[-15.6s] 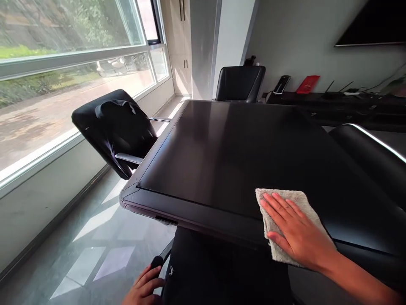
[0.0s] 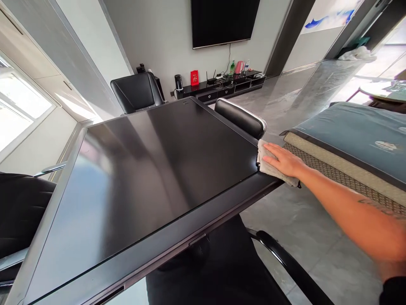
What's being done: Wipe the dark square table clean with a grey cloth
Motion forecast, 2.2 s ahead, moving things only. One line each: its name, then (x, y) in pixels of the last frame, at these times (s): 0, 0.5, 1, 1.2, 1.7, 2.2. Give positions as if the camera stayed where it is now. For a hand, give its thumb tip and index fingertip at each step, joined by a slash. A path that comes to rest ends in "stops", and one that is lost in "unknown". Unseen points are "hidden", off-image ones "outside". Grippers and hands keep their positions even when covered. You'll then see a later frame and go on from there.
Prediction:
grey cloth: (274, 163) (274, 171) (229, 199) (205, 211) (139, 252) (68, 294)
right hand: (263, 156)/(263, 145) (266, 175)/(261, 161) (224, 219)/(211, 199) (203, 236)/(184, 219) (136, 288)/(107, 278) outside

